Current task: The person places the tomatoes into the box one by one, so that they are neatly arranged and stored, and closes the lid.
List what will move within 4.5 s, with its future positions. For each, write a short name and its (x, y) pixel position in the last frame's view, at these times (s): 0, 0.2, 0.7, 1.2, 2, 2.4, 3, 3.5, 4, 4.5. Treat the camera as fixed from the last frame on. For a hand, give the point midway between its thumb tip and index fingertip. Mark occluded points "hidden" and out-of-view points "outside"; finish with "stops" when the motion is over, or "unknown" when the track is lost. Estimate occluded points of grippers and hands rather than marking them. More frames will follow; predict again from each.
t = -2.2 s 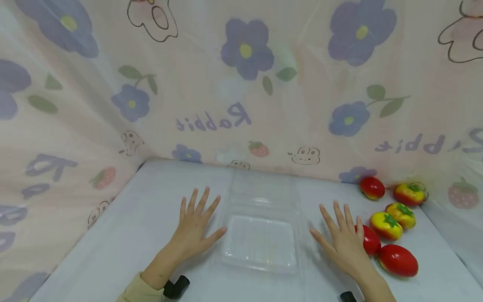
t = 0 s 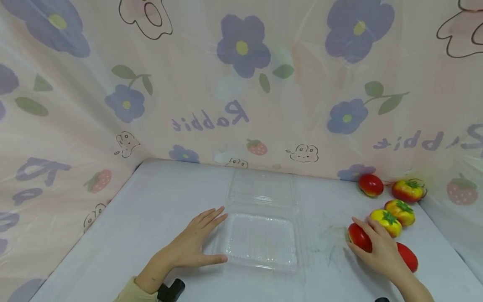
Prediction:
red and yellow tomato: (364, 238) (364, 238) (363, 238) (361, 236) (352, 228) (346, 224) (332, 216) (321, 212) (311, 212) (304, 212)
right hand: (354, 234) (356, 237) (357, 240) (356, 238) (348, 230) (344, 223) (332, 215) (322, 211) (313, 209) (303, 210)

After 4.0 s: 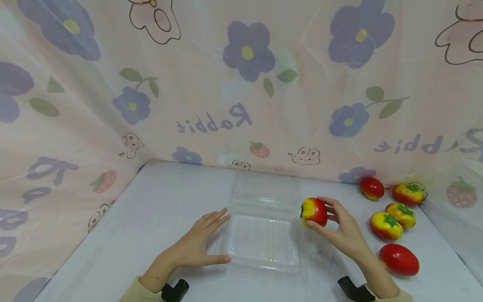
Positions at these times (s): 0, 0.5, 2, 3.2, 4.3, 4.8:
red and yellow tomato: (314, 213) (307, 213) (275, 219) (253, 220) (244, 219) (247, 220)
right hand: (316, 211) (306, 211) (276, 218) (254, 217) stops

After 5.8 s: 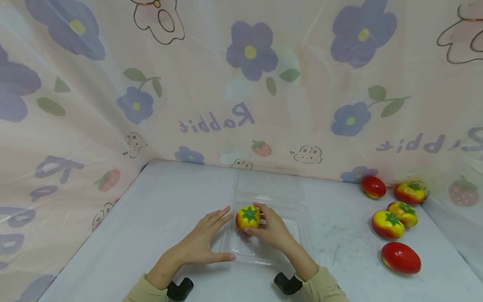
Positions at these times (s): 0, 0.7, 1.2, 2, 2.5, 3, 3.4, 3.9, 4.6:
right hand: (250, 218) (261, 215) (276, 211) (299, 207) (315, 206) (327, 210) (334, 213) (343, 217) (359, 219)

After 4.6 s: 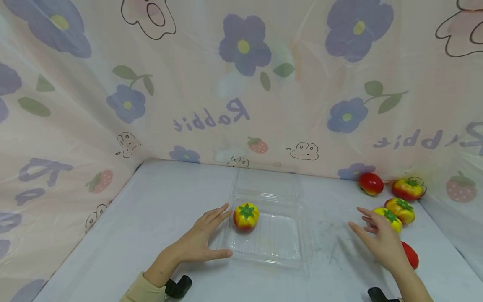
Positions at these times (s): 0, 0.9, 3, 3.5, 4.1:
red and yellow tomato: (402, 255) (402, 255) hidden (385, 245) (370, 233)
right hand: (356, 217) (373, 226) unknown

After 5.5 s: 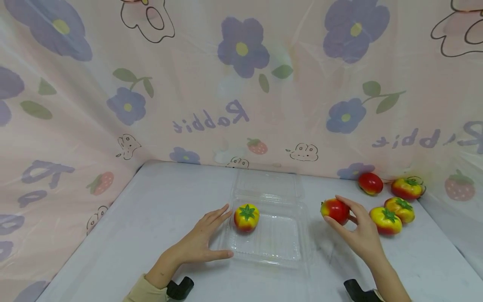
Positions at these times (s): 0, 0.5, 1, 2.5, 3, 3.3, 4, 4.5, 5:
red and yellow tomato: (336, 211) (323, 209) (308, 209) (276, 214) (273, 217) stops
right hand: (335, 208) (323, 206) (307, 206) (276, 213) (274, 217) (275, 219) (276, 223) (276, 222) (280, 217)

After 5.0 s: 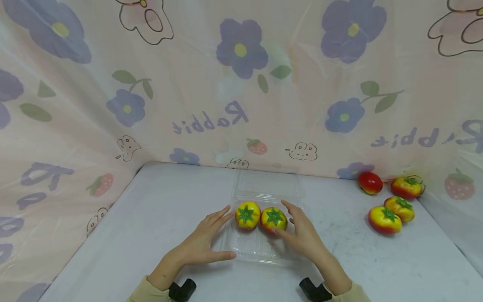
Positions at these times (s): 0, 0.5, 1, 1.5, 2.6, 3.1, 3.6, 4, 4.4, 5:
right hand: (280, 217) (289, 215) (301, 212) (314, 211) (343, 209) (358, 210) (367, 210) (375, 210) (381, 211) (381, 213)

